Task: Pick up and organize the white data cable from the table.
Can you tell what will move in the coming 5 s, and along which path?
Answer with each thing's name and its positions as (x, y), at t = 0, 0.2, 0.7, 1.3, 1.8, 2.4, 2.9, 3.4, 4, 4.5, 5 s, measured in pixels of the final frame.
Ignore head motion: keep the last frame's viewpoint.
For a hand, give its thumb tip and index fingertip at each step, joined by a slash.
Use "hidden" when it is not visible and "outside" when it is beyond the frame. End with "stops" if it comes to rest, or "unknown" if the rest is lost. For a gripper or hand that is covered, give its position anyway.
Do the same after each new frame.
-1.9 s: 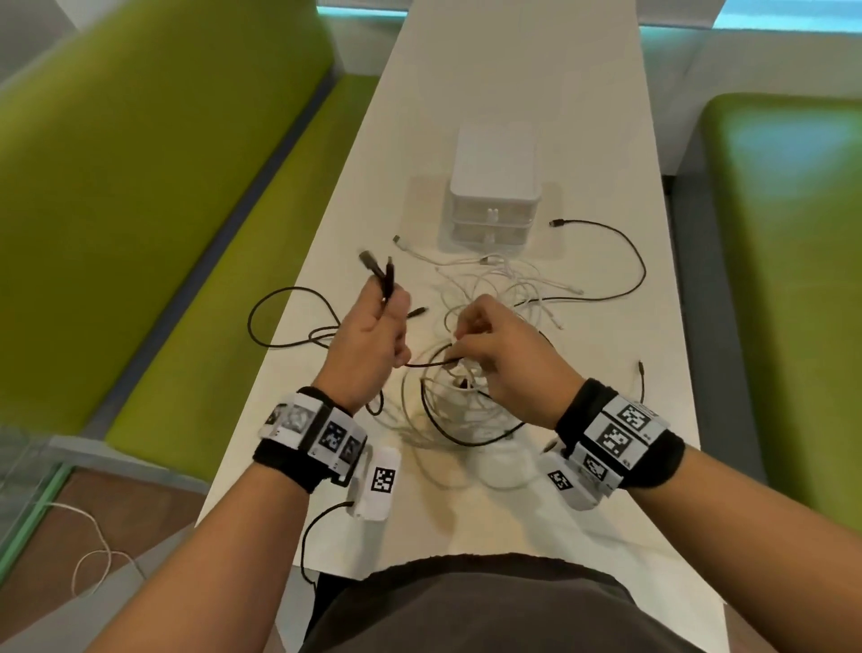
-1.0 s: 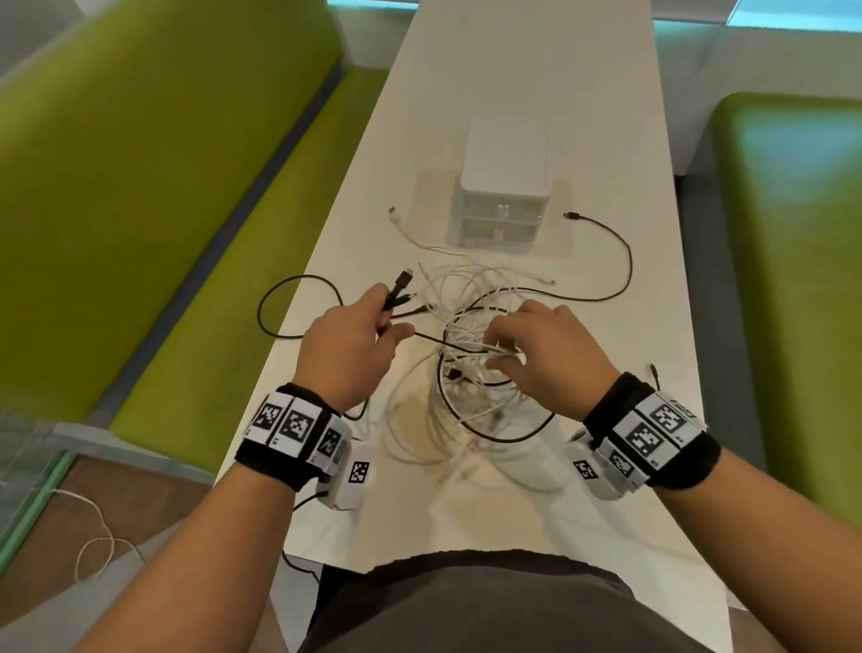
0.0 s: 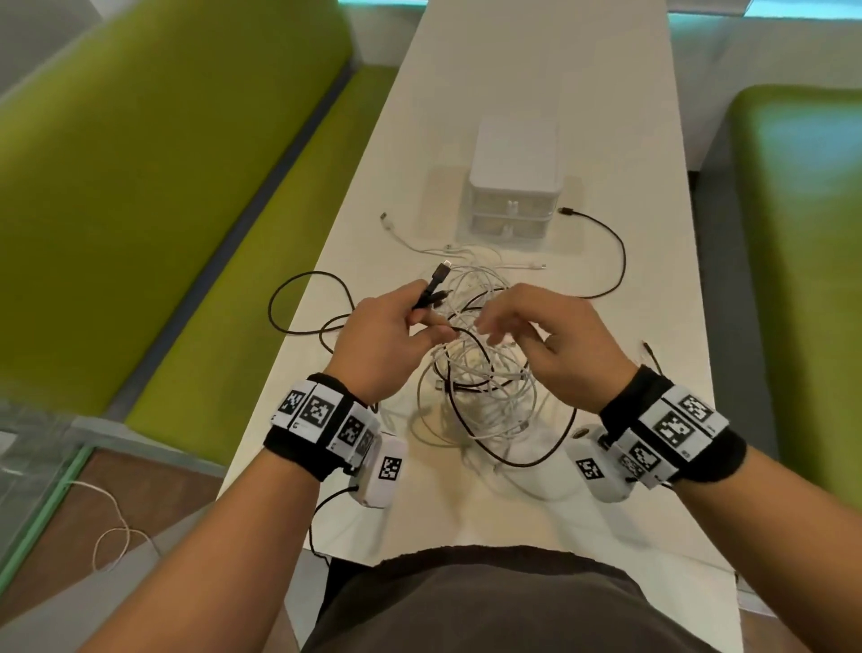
tangle of white data cables: (482, 361) (478, 347) (485, 341) (486, 343) (488, 340) (494, 335) (498, 349) (508, 326) (509, 350) (492, 330) (475, 340)
bunch of black cables: (428, 294) (425, 271) (351, 256) (391, 282) (418, 289) (404, 270) (438, 303) (428, 279) (470, 319) (458, 294) (415, 280)
single black USB cable: (613, 288) (615, 287) (606, 273) (648, 337) (623, 339) (636, 343) (636, 344) (636, 344) (647, 363) (642, 376) (637, 336)
left hand: (454, 331)/(440, 315) (455, 312)/(435, 302) (374, 284)/(341, 290) (396, 301)/(385, 298) (428, 328)/(418, 301) (427, 295)/(419, 285) (443, 339)/(444, 321) (453, 308)/(457, 307) (480, 356)/(468, 341) (482, 334)/(448, 326) (422, 300)/(410, 310)
right hand: (512, 324)/(484, 323) (476, 364)/(475, 324) (512, 331)/(536, 334) (487, 356)/(509, 372) (479, 334)/(482, 352) (490, 368)/(497, 360) (496, 353)/(491, 361) (495, 379)/(493, 374) (475, 359)/(472, 358) (475, 369)/(484, 363) (537, 375)/(527, 387)

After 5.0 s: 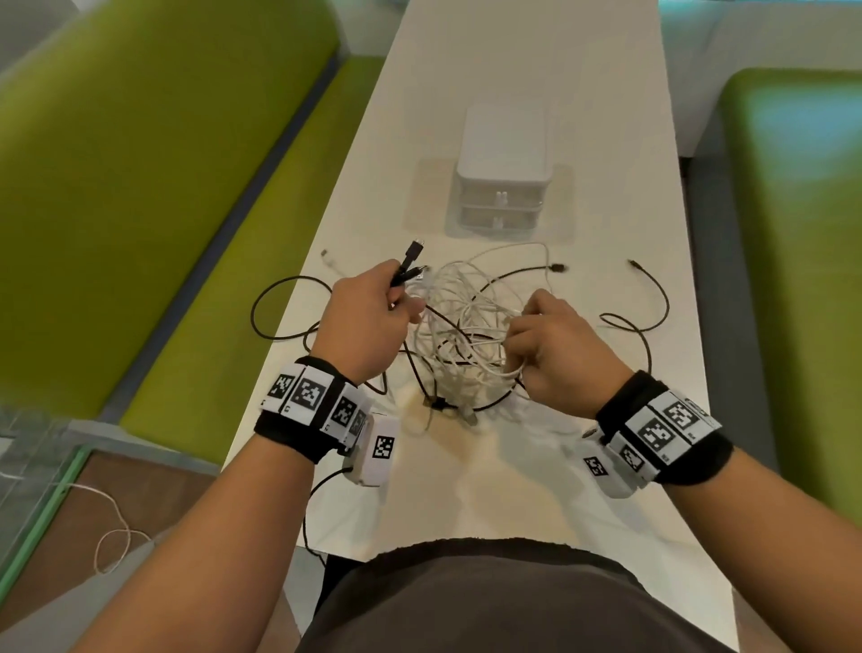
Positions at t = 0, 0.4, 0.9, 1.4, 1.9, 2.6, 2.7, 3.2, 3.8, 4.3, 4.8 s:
tangle of white data cables: (465, 334) (470, 333) (475, 320) (472, 321) (483, 346) (476, 341) (480, 343) (468, 349) (473, 329) (480, 324) (461, 348)
bunch of black cables: (401, 275) (414, 276) (385, 265) (383, 289) (350, 300) (271, 285) (302, 279) (446, 323) (419, 305) (444, 293) (383, 270)
single black USB cable: (626, 326) (614, 322) (602, 323) (616, 320) (617, 308) (617, 308) (617, 308) (617, 308) (633, 283) (630, 264) (498, 239)
left hand: (409, 295)/(397, 305) (438, 304)/(418, 308) (412, 297)/(393, 296) (402, 323)/(380, 318) (341, 338)/(351, 301) (322, 359)/(259, 301) (356, 335)/(295, 303) (451, 341)/(437, 344) (429, 334)/(418, 327) (449, 317)/(444, 318) (393, 294)/(388, 303)
right hand: (528, 367)/(518, 380) (487, 343)/(508, 359) (471, 374)/(480, 347) (501, 302)/(512, 306) (499, 325)/(496, 321) (484, 336)/(481, 329) (482, 339)/(475, 336) (465, 343)/(492, 342) (498, 341)/(487, 345) (488, 357)/(469, 370) (502, 366)/(525, 356)

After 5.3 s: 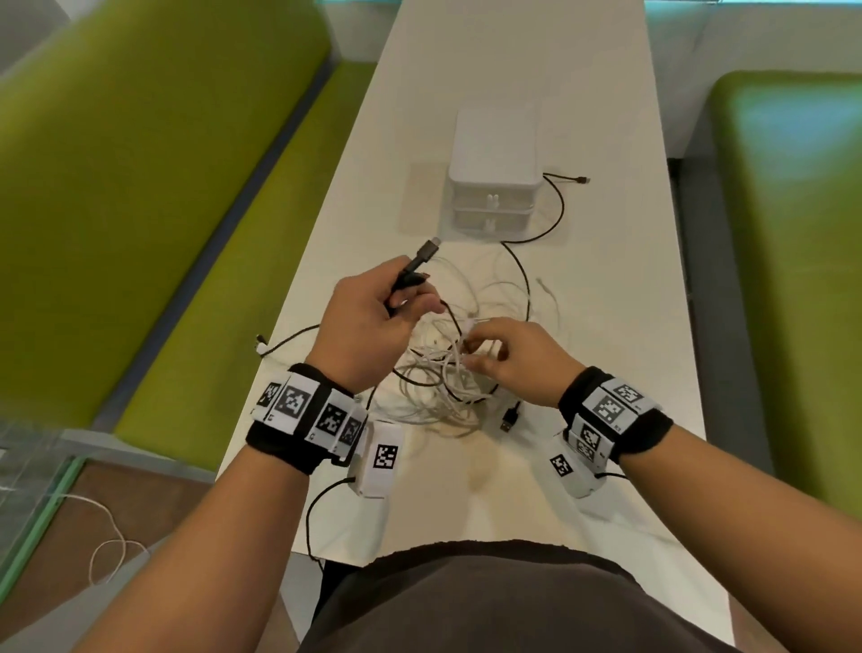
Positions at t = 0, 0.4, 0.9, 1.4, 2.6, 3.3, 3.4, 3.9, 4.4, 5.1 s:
tangle of white data cables: (447, 364) (454, 344) (452, 358) (454, 358) (453, 372) (466, 355) (466, 357) (472, 368) (466, 380) (461, 361)
bunch of black cables: (408, 275) (344, 298) (391, 296) (428, 300) (412, 274) (339, 304) (327, 293) (365, 272) (451, 314) (417, 301)
single black USB cable: (505, 245) (522, 238) (539, 251) (542, 254) (498, 256) (529, 240) (527, 249) (553, 257) (533, 258) (542, 247)
left hand: (433, 300)/(420, 304) (342, 311)/(331, 321) (408, 327)/(406, 306) (446, 329)/(436, 330) (428, 304)/(410, 310) (376, 341)/(333, 336) (355, 308)/(328, 321) (362, 283)/(379, 295) (448, 315)/(449, 330) (428, 305)/(433, 315)
right hand: (467, 360)/(462, 352) (482, 339)/(501, 312) (474, 332)/(470, 338) (467, 364)/(470, 356) (491, 347)/(513, 346) (500, 341)/(481, 331) (491, 342)/(485, 338) (489, 333)/(486, 337) (462, 343)/(468, 341) (510, 342)/(484, 337)

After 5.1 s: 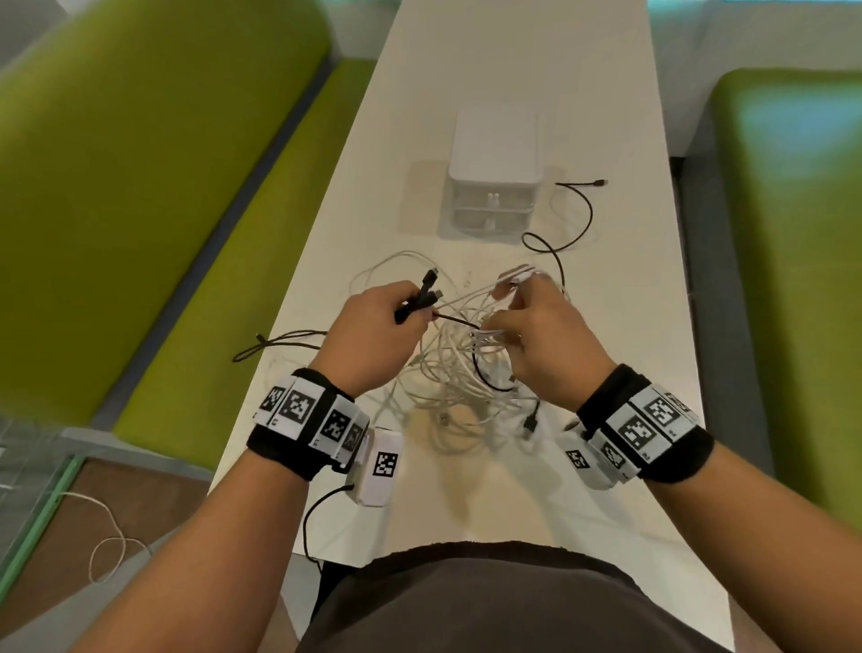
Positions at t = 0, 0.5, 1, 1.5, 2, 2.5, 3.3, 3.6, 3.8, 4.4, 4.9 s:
tangle of white data cables: (461, 361) (464, 383) (481, 379) (497, 372) (495, 370) (499, 368) (478, 374) (469, 377) (474, 377) (474, 384) (463, 376)
bunch of black cables: (416, 300) (420, 275) (364, 296) (248, 295) (378, 294) (430, 295) (440, 281) (435, 289) (435, 289) (456, 316) (393, 262)
single black USB cable: (543, 246) (524, 265) (528, 250) (528, 251) (528, 251) (555, 258) (551, 253) (550, 254) (547, 257) (584, 273) (552, 279)
left hand: (427, 305)/(432, 315) (448, 276)/(440, 289) (396, 296)/(389, 318) (258, 296)/(252, 313) (376, 302)/(393, 326) (422, 297)/(447, 322) (441, 293)/(464, 292) (436, 302)/(458, 306) (435, 300)/(451, 315) (454, 328)/(474, 342) (397, 271)/(420, 281)
right hand: (510, 342)/(484, 337) (477, 399)/(470, 402) (504, 343)/(495, 344) (539, 274)/(524, 262) (544, 318)/(550, 336) (542, 296)/(517, 230) (475, 310)/(473, 296) (458, 325)/(452, 321) (468, 300)/(467, 272) (468, 322)/(448, 271) (437, 366)/(442, 371)

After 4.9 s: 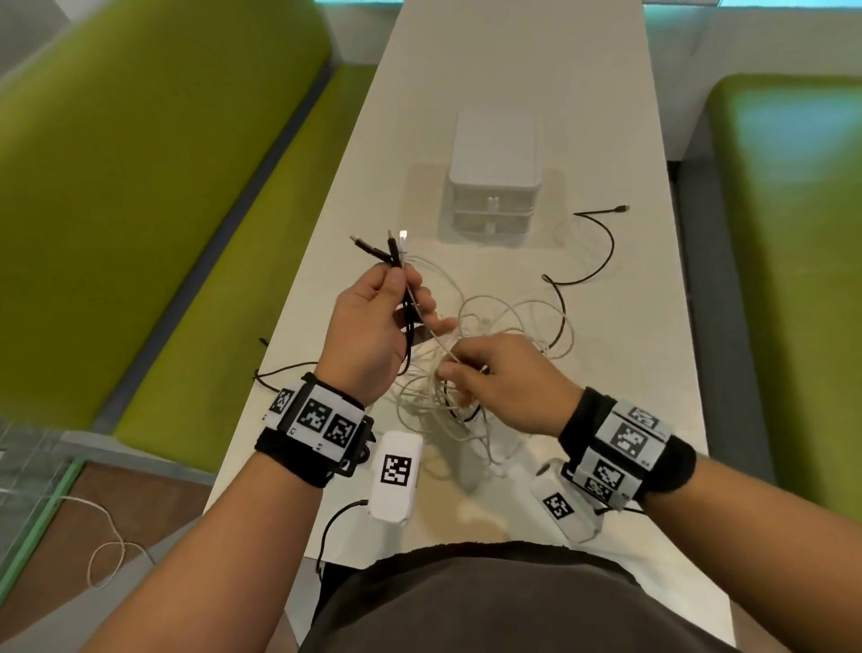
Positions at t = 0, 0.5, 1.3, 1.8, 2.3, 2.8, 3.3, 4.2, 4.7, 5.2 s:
tangle of white data cables: (465, 377) (472, 363) (479, 371) (459, 361) (455, 355) (465, 382) (468, 363) (478, 366) (469, 382) (478, 395)
bunch of black cables: (395, 265) (435, 308) (451, 322) (391, 264) (352, 268) (439, 295) (429, 279) (341, 259) (362, 244) (419, 272)
single black USB cable: (552, 281) (541, 247) (519, 252) (513, 251) (487, 253) (476, 264) (469, 271) (460, 304) (444, 303) (446, 300)
left hand: (399, 274)/(422, 284) (449, 352)/(433, 337) (449, 350)/(445, 348) (411, 301)/(406, 295) (373, 300)/(370, 307) (448, 344)/(427, 316) (425, 312)/(415, 317) (366, 287)/(361, 291) (405, 284)/(385, 278) (417, 321)/(420, 281)
right hand: (438, 367)/(443, 372) (473, 322)/(475, 320) (468, 329)/(468, 342) (477, 337)/(488, 334) (519, 350)/(494, 348) (479, 329)/(473, 332) (497, 350)/(486, 332) (557, 311)/(525, 311) (475, 342)/(472, 334) (486, 330)/(480, 342)

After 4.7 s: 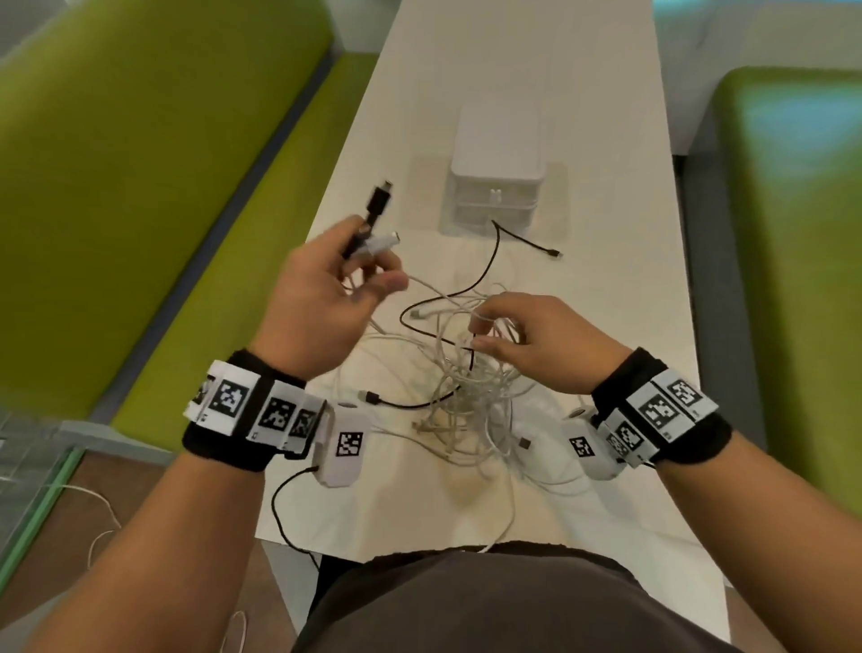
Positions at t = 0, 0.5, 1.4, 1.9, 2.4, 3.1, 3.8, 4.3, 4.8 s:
tangle of white data cables: (469, 377) (477, 390) (500, 364) (469, 355) (479, 388) (445, 353) (468, 348) (492, 380) (482, 320)
bunch of black cables: (361, 236) (419, 265) (423, 274) (389, 258) (460, 276) (360, 229) (374, 237) (444, 302) (387, 276)
single black USB cable: (444, 296) (446, 294) (469, 283) (458, 305) (462, 363) (421, 332) (451, 304) (459, 352) (472, 267)
left hand: (404, 277)/(384, 271) (416, 314)/(420, 274) (413, 321)/(417, 314) (412, 289)/(396, 280) (473, 330)/(473, 319) (403, 268)/(375, 263) (402, 254)/(377, 269) (461, 328)/(465, 318) (428, 293)/(400, 311)
right hand: (475, 336)/(472, 329) (487, 325)/(480, 337) (493, 299)/(495, 293) (513, 286)/(505, 292) (485, 284)/(495, 296) (473, 318)/(488, 306) (493, 345)/(519, 348) (479, 300)/(456, 284) (517, 233)/(538, 265)

